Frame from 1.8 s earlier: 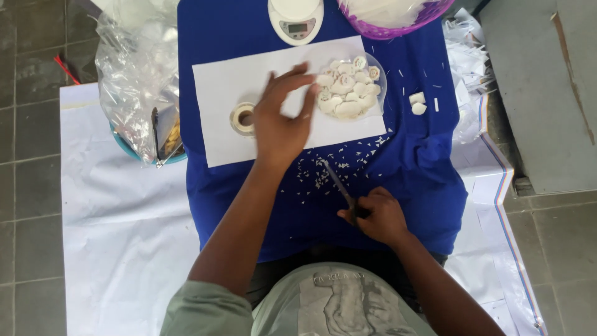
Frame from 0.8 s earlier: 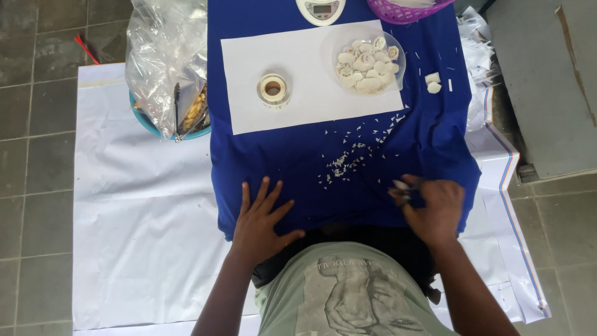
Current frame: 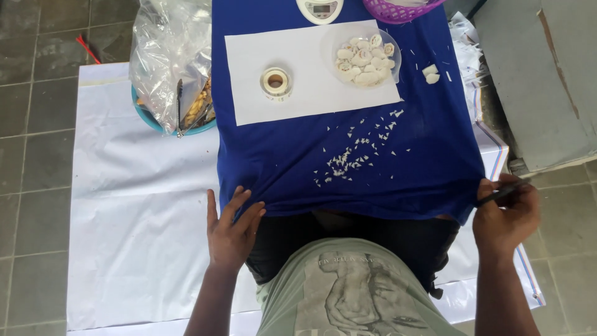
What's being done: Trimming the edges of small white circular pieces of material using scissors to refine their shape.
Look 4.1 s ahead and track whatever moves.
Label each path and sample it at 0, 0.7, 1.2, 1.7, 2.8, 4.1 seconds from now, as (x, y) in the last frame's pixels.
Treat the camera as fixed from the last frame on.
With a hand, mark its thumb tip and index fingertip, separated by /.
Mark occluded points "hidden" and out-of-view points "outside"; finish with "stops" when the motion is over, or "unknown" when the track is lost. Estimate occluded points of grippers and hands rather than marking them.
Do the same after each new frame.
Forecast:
black-handled scissors: (504, 191) (475, 192) (450, 180) (435, 180) (327, 183) (327, 180)
roll of white sticker labels: (275, 81) (275, 81) (269, 89) (268, 56) (263, 57) (259, 55)
blue tablecloth: (343, 110) (334, 114) (324, 107) stops
left hand: (262, 212)/(260, 205) (270, 216)/(265, 207) (278, 130)/(272, 116) (276, 134)/(278, 132) (287, 126)/(288, 119) (290, 125)/(290, 118)
right hand: (487, 186)/(503, 180) (456, 188)/(470, 184) (432, 182)/(447, 177) (412, 183)/(424, 170) (329, 206)/(329, 209) (324, 203)/(331, 208)

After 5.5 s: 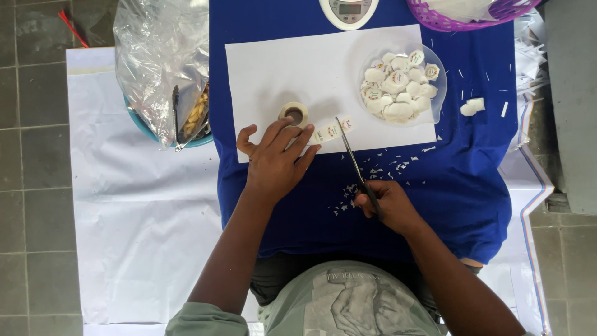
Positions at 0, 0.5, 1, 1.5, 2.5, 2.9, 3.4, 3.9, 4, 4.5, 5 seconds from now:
black-handled scissors: (361, 179) (357, 188) (350, 183) (347, 181) (349, 178) (353, 178) (349, 183) (356, 195) (354, 199) (360, 191) (359, 190)
roll of white sticker labels: (293, 116) (294, 115) (294, 113) (294, 113) (294, 113) (296, 114) (300, 116) (302, 127) (301, 126) (307, 128) (306, 129)
left hand: (319, 144)/(317, 126) (316, 138)/(311, 118) (318, 140)/(313, 121) (318, 141)/(314, 122) (311, 136)/(307, 117) (307, 135)/(307, 123) (307, 139)/(306, 127) (312, 156)/(307, 150) (316, 154)/(313, 148) (336, 158)/(336, 152) (337, 159)/(337, 155)
right hand: (353, 196)/(359, 207) (355, 211)/(352, 214) (346, 206)/(345, 209) (342, 201)/(340, 205) (344, 198)/(344, 205) (345, 195)/(344, 201) (347, 204)/(342, 208) (356, 225)/(351, 221) (356, 232)/(351, 226) (359, 222)/(355, 217) (356, 221)/(353, 217)

